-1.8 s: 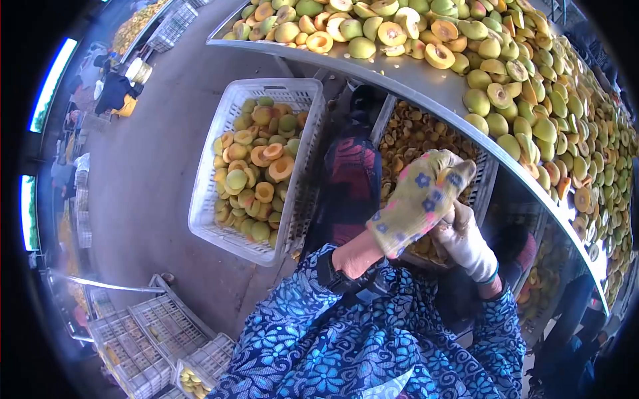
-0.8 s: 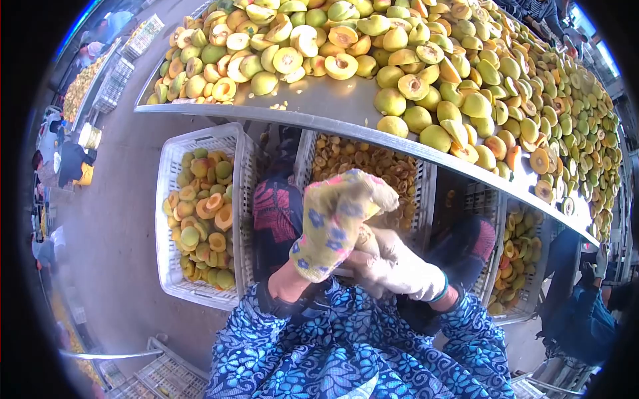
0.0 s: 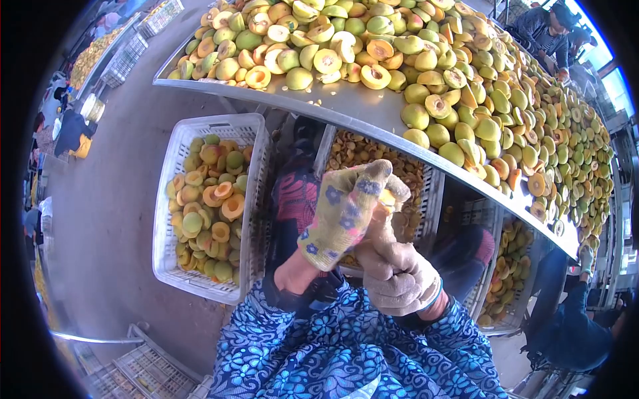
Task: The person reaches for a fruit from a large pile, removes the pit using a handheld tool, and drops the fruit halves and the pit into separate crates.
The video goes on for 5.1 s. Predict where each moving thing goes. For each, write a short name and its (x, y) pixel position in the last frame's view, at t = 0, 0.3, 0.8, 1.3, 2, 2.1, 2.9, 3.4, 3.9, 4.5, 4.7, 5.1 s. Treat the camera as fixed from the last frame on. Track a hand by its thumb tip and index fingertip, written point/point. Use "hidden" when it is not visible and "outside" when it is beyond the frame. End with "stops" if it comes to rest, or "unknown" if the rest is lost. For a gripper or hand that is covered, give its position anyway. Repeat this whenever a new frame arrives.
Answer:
metal loop pitting tool: (381, 221) (394, 226) (385, 224) (379, 223) (397, 227) (395, 226) (391, 239) (382, 256) (380, 242) (367, 252) (377, 243) (395, 223)
yellow peach half: (387, 199) (299, 192) hidden hidden hidden hidden hidden hidden hidden hidden hidden hidden
yellow peach half: (374, 77) (374, 77) (374, 77) (391, 99) (389, 209) (393, 214) (408, 212) (398, 244) (193, 228) hidden hidden hidden
left hand: (386, 162)/(397, 193) (275, 150)/(314, 179) (248, 130)/(257, 104) (393, 106)/(395, 86) (371, 183)/(397, 173) (376, 195)/(401, 183) (411, 194)/(412, 195) (416, 229)/(412, 245) (194, 226)/(195, 219) (423, 138)/(419, 120) (426, 135)/(422, 124) (421, 120)/(405, 101)
right hand: (390, 238)/(390, 270) (400, 255)/(389, 272) (366, 275)/(367, 261) (379, 244)/(383, 234) (387, 251)/(396, 244) (384, 252)/(392, 244) (380, 264)/(372, 254) (394, 280)/(387, 291) (371, 262)/(376, 250) (369, 266)/(374, 256) (375, 263)/(382, 250) (392, 242)/(399, 241)

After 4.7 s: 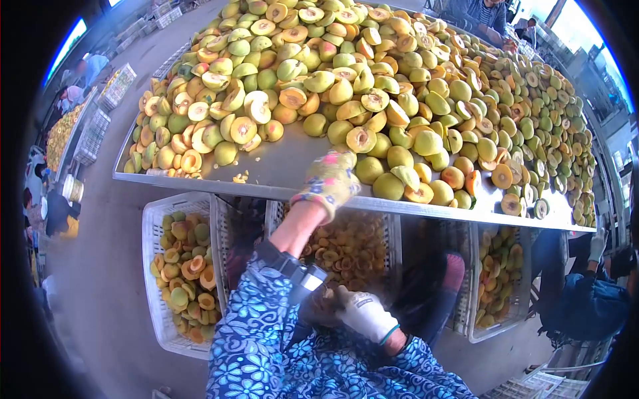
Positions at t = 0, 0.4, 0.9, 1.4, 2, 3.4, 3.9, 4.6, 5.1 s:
metal loop pitting tool: (334, 291) (339, 275) (354, 277) (295, 299) (295, 324) hidden (334, 280) (384, 249) (357, 277)
yellow-green peach half: (349, 185) (340, 184) (287, 160) (286, 284) (284, 315) hidden hidden hidden hidden
yellow-green peach half: (342, 157) (342, 157) (342, 157) (342, 157) (342, 157) (342, 157) (342, 157) (359, 198) (298, 272)
left hand: (352, 178)/(346, 166) (335, 169)/(317, 152) (265, 147)/(297, 138) (249, 273)/(286, 257) (250, 303)/(285, 294) (164, 258)/(167, 245) (333, 156)/(329, 139) (378, 200)/(366, 181) (253, 258)/(294, 234)
right hand: (337, 310)/(342, 297) (338, 294)/(348, 290) (348, 297)/(349, 295) (293, 322)/(299, 303) (296, 343)/(297, 328) (338, 319)/(344, 306) (339, 298)/(344, 288) (369, 271)/(364, 264) (332, 313)/(331, 286)

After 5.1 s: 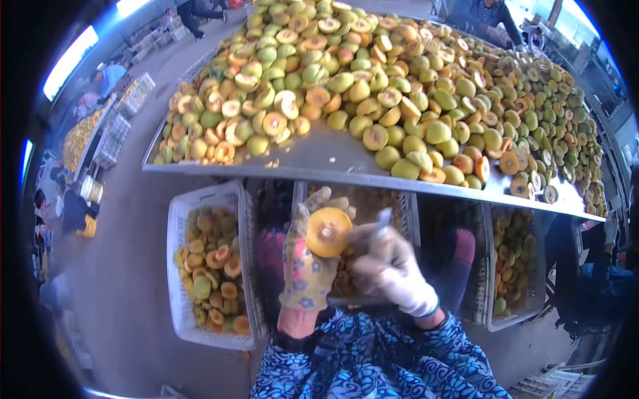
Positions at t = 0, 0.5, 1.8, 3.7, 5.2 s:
metal loop pitting tool: (381, 227) (348, 263) (353, 275) (363, 273) (395, 227)
yellow-green peach half: (329, 231) (334, 248) (350, 254) (222, 268) hidden
peach half with reddish center: (375, 138) (375, 138) (375, 138) (375, 138) (375, 248)
left hand: (292, 208)/(327, 194) (308, 231)/(331, 213) (341, 240)/(356, 237) (212, 269)/(211, 253) (369, 250)/(379, 223)
right hand: (360, 261)/(358, 238) (340, 283)/(351, 274) (353, 290)/(346, 295) (363, 287)/(362, 275) (389, 258)/(377, 238)

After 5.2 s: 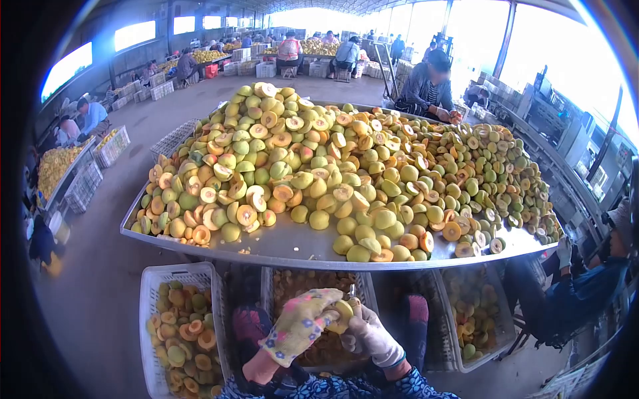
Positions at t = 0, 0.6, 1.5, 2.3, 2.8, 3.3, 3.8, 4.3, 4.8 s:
metal loop pitting tool: (352, 298) (338, 305) (311, 334) (308, 344) (307, 344) (288, 354) (268, 364) (295, 341) (312, 351)
peach half with reddish center: (338, 315) (322, 323) (304, 326) (300, 336) (305, 333) (262, 343) (227, 349) (199, 351) hidden
left hand: (334, 316)/(339, 296) (300, 311)/(315, 298) (292, 324)/(294, 312) (285, 320)/(299, 320) (300, 312)/(309, 321) (291, 330)/(291, 323) (262, 351)/(272, 345) (191, 345)/(187, 332) (280, 258)/(282, 225)
right hand: (350, 320)/(339, 308) (339, 321)/(322, 317) (308, 349)/(308, 341) (306, 356)/(304, 350) (306, 358)/(315, 364) (293, 362)/(301, 371) (274, 372)/(284, 383) (300, 361)/(301, 355) (324, 363)/(326, 353)

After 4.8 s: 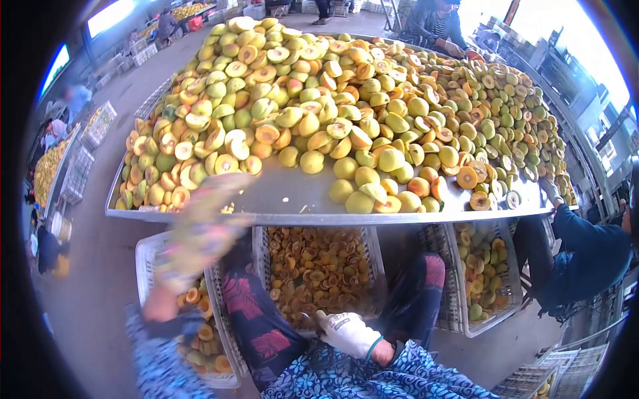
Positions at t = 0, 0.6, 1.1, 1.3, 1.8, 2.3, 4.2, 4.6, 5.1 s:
metal loop pitting tool: (310, 320) (338, 291) (291, 322) (292, 322) (292, 321) (297, 311) (328, 321) (319, 309) (317, 301)
pale yellow-green peach half: (374, 193) (282, 223) (277, 306) (280, 310) (276, 304) (288, 290) hidden hidden hidden
left hand: (253, 228)/(252, 182) (252, 204)/(287, 195) (242, 315)/(271, 285) (251, 317)/(271, 290) (261, 318)/(274, 290) (284, 289)/(294, 275) (177, 339)/(170, 322) (236, 248)/(241, 223) (331, 193)/(336, 181)
right hand: (323, 333)/(325, 322) (338, 316)/(338, 308) (289, 343)/(295, 329) (289, 344)/(289, 330) (291, 346)/(282, 339) (299, 331)/(296, 334) (326, 321)/(327, 312) (321, 324)/(325, 311) (336, 324)/(337, 316)

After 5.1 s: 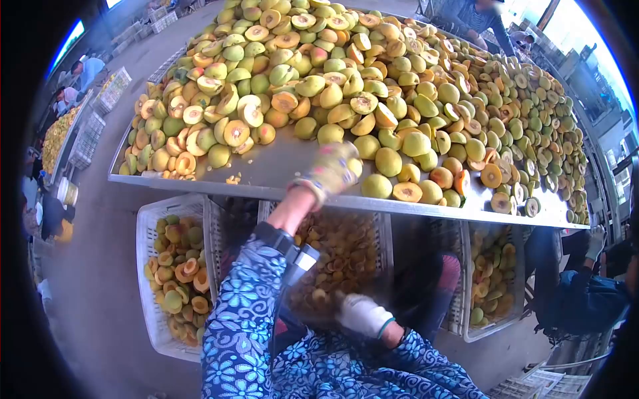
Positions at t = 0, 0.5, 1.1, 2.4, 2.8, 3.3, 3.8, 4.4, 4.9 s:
metal loop pitting tool: (320, 289) (318, 279) (301, 301) (304, 302) (299, 319) (328, 274) (365, 255) (380, 257) (402, 253)
yellow-green peach half: (351, 168) (271, 240) (295, 286) (292, 293) (298, 299) hidden hidden hidden hidden
peach pit with yellow flesh: hidden (265, 244) hidden hidden hidden (316, 265) (362, 244) (375, 247) (397, 243)
left hand: (349, 173)/(355, 160) (230, 213)/(274, 206) (273, 271)/(295, 264) (278, 278)/(310, 279) (266, 280)/(307, 289) (164, 250)/(146, 238) (305, 288)/(301, 284) (336, 206)/(333, 211) (307, 85)/(307, 69)
right hand: (336, 313)/(338, 304) (313, 303)/(318, 290) (301, 317)/(302, 301) (303, 323)/(301, 318) (300, 337)/(313, 349) (325, 286)/(331, 279) (358, 270)/(363, 262) (375, 265)/(383, 260) (400, 255)/(397, 250)

